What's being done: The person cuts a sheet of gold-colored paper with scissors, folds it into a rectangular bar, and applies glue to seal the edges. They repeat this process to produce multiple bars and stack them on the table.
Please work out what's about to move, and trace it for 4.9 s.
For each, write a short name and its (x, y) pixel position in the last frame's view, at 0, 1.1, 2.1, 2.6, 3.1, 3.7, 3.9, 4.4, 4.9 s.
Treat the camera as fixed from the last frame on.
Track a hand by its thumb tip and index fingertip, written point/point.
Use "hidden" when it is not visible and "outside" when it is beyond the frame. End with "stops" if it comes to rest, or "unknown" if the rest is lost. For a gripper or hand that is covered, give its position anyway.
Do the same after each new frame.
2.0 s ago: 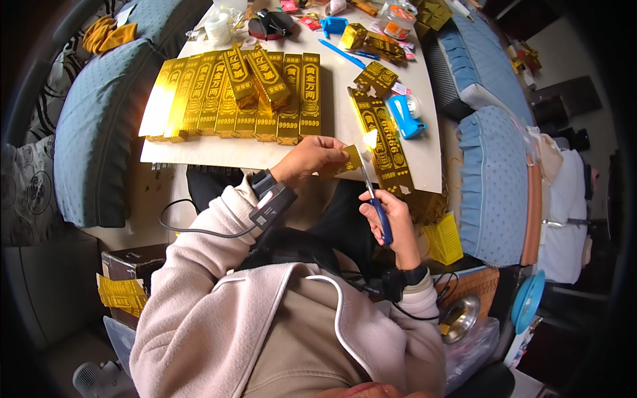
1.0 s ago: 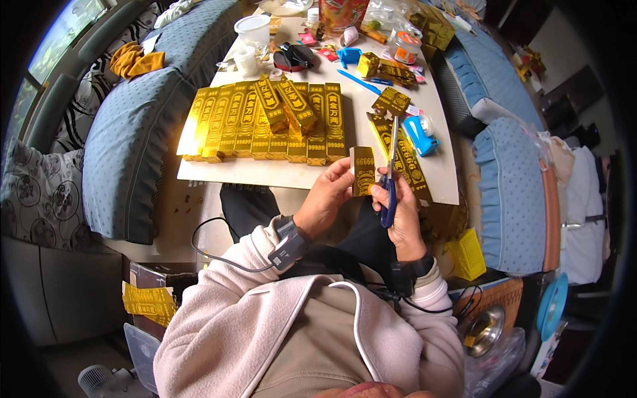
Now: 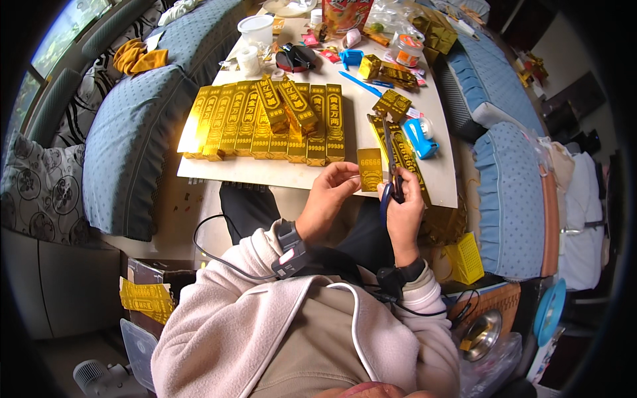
blue-handled scissors: (390, 174) (389, 228) (388, 227) (388, 226) (387, 224) (388, 222) (388, 221) (388, 218) (389, 214)
small gold paper piece printed 99999: (370, 169) (361, 171) (365, 175) (366, 173) (368, 174) (371, 178) stops
left hand: (357, 178)/(357, 168) (368, 177)/(370, 167) (373, 183)/(373, 169) (374, 181)/(376, 170) (371, 164)/(373, 164) (375, 167)/(377, 169) (378, 170)/(381, 171) stops
right hand: (380, 184)/(393, 170) (387, 239)/(380, 227) (382, 232)/(377, 227) (382, 231)/(377, 227) (378, 233)/(377, 228) (378, 229)/(378, 226) (378, 226)/(379, 221) (379, 221)/(379, 217) (378, 218)/(379, 216)

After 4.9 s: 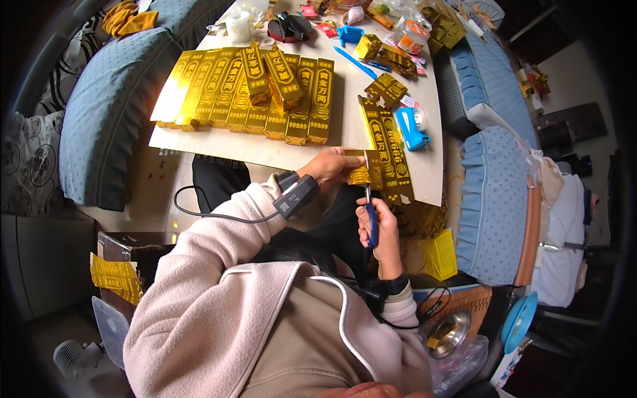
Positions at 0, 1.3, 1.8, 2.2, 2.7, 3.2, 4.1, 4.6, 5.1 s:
blue-handled scissors: (369, 205) (395, 163) (361, 197) (357, 202) (358, 203) (359, 202) (360, 194) (393, 154) (379, 123)
small gold paper piece printed 99999: (356, 166) (357, 166) (339, 139) (343, 152) (344, 153) (345, 154) (350, 155) (341, 154) (278, 132)
left hand: (362, 157)/(369, 158) (354, 165)/(357, 162) (335, 140)/(336, 141) (343, 149)/(345, 154) (344, 152)/(344, 156) (346, 153)/(345, 157) (351, 154)/(352, 158) (336, 144)/(342, 154) (265, 127)/(271, 139)
right hand: (357, 208)/(358, 205) (381, 164)/(393, 148) (343, 207)/(354, 192) (342, 209)/(348, 197) (345, 208)/(349, 198) (345, 208)/(350, 199) (347, 197)/(352, 194) (390, 163)/(401, 154) (297, 109)/(326, 84)

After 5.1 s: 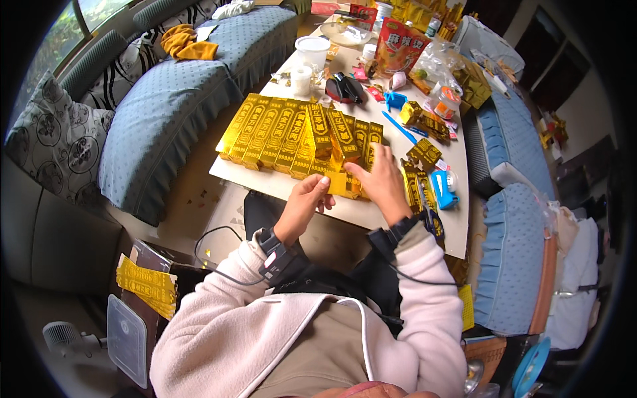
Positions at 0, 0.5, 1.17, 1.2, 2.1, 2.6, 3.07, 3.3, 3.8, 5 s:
small gold paper piece printed 99999: (336, 184) (331, 171) (407, 221) (408, 220) (407, 213) (402, 209) (402, 208) (401, 208) (398, 207) (393, 208)
gold paper bar: (342, 137) (378, 172) (393, 213) (394, 213) (392, 206) stops
left hand: (326, 179)/(329, 190) (328, 176)/(332, 179) (402, 222)/(404, 218) (401, 223)/(403, 219) (396, 225)/(398, 182) (397, 224)/(393, 176) (399, 224)/(398, 188) (399, 224)/(398, 192) stops
right hand: (352, 166)/(377, 147) (377, 210)/(391, 197) (369, 232)/(389, 217) (370, 231)/(390, 216) (417, 203)/(417, 203) (406, 196)/(406, 197) (412, 194)/(412, 196) (409, 194)/(410, 196) (407, 194)/(408, 196) (405, 204)/(404, 199)

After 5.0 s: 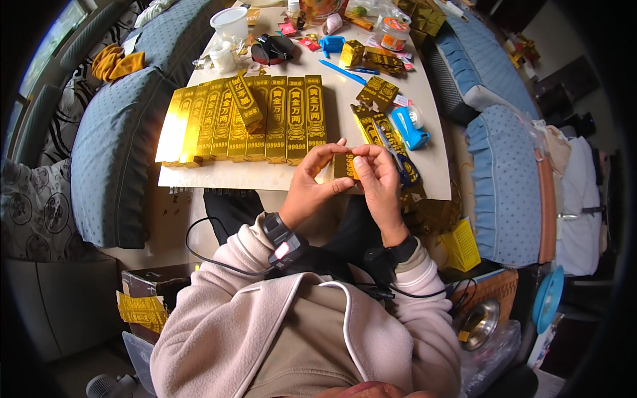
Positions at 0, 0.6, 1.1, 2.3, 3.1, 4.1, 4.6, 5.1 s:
right hand: (359, 158)/(357, 152) (413, 139)/(410, 136) (424, 139)/(422, 144) (414, 142)/(412, 142) (361, 159)/(353, 117) (362, 152)/(354, 139) (409, 139)/(407, 137) (425, 130)/(423, 133)

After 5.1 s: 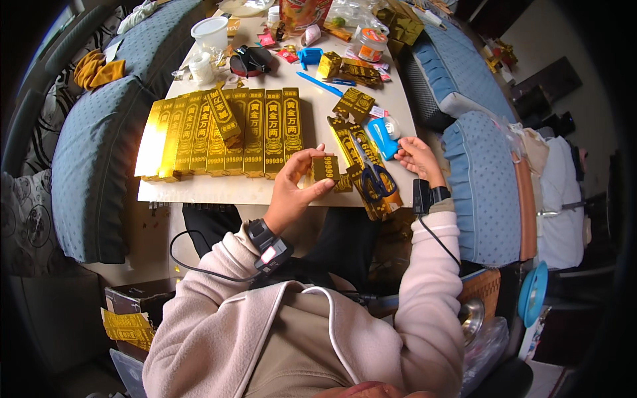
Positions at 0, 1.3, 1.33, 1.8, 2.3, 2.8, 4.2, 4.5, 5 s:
clear tape roll: (390, 127) (393, 127) (394, 127) (332, 213) (300, 259) (286, 253) (373, 196) (404, 127) (391, 122)
left hand: (332, 184)/(323, 156) (330, 187)/(315, 145) (326, 186)/(310, 144) (326, 227)/(326, 167) (316, 264)/(323, 246) (305, 253)/(311, 243) (351, 207)/(357, 191) (318, 230)/(323, 228) (298, 229)/(303, 227)
right hand: (401, 139)/(399, 143) (409, 129)/(406, 133) (410, 130)/(407, 133) (368, 210)/(366, 211) (327, 255)/(332, 250) (313, 245)/(319, 241) (376, 195)/(380, 185) (404, 131)/(409, 128) (393, 123)/(400, 120)

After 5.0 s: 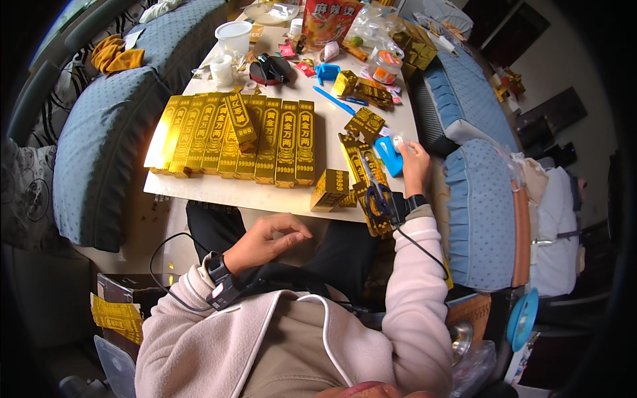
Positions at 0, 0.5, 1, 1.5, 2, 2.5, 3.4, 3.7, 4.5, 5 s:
small gold paper piece printed 99999: (336, 182) (336, 182) (336, 182) (336, 182) (336, 182) (336, 182) (336, 182) (336, 182) (257, 237) (220, 247)
gold paper bar: (329, 190) (329, 190) (329, 190) (329, 190) (329, 190) (329, 190) (329, 190) (329, 190) (264, 242) (224, 248)
left hand: (303, 238)/(307, 236) (304, 237)/(308, 236) (305, 237)/(308, 236) (301, 234)/(305, 235) (298, 231)/(302, 233) (297, 233)/(301, 234) (244, 229)/(246, 228) (244, 213)/(247, 214) (270, 262)/(260, 219) (238, 258)/(226, 233)
right hand: (400, 145)/(407, 143) (400, 143)/(404, 144) (402, 150)/(405, 151) (401, 150)/(404, 153) (403, 149)/(408, 152) (408, 156)/(409, 156) (289, 236)/(286, 235) (308, 222)/(319, 217) (269, 261)/(268, 228) (251, 202)/(249, 210)

